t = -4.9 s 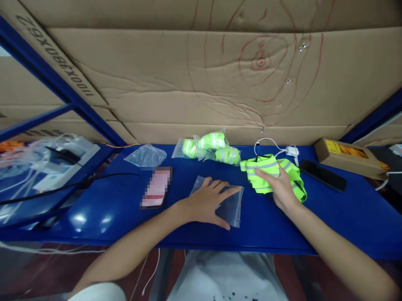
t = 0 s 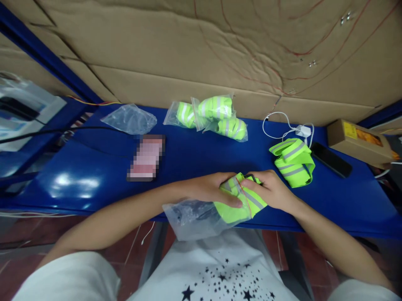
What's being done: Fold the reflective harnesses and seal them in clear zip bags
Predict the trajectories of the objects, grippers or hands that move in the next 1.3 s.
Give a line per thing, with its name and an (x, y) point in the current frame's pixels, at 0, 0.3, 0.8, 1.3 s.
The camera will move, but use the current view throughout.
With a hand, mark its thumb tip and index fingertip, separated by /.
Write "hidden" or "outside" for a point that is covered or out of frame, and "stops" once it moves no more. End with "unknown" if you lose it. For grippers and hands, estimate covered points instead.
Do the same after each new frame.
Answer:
folded neon reflective harness: (240, 199) (236, 197) (223, 197) (215, 193)
clear zip bag: (204, 214) (209, 212) (209, 201) (207, 192)
left hand: (246, 208)/(248, 192) (248, 194)/(247, 181) (243, 181)/(245, 160) (237, 170)/(241, 151)
right hand: (240, 183)/(253, 191) (243, 172)/(238, 173) (242, 193)/(231, 170) (244, 195)/(238, 179)

